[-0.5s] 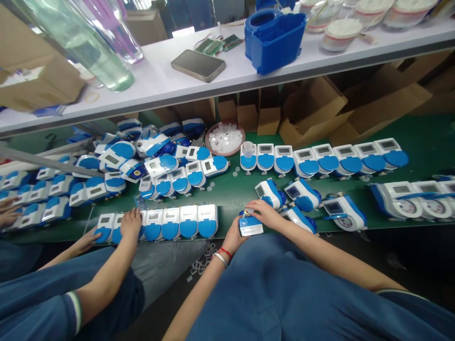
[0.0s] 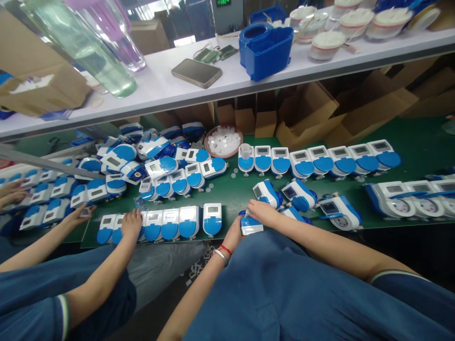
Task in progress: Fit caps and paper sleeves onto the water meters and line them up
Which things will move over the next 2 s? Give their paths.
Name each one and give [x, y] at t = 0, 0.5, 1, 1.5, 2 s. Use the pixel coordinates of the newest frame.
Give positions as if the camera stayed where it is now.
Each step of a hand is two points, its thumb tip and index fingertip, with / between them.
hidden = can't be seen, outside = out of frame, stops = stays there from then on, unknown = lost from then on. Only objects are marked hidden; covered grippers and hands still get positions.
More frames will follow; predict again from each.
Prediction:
blue and white water meter: [251, 224] [251, 224] [246, 222] [240, 207] [237, 197]
left hand: [148, 214]/[147, 209] [156, 212]/[153, 205] [248, 235]/[240, 216] [222, 217]/[214, 207] unknown
right hand: [250, 214]/[251, 212] [252, 213]/[251, 212] [250, 227]/[247, 206] [237, 202]/[245, 195] [227, 179]/[232, 178]

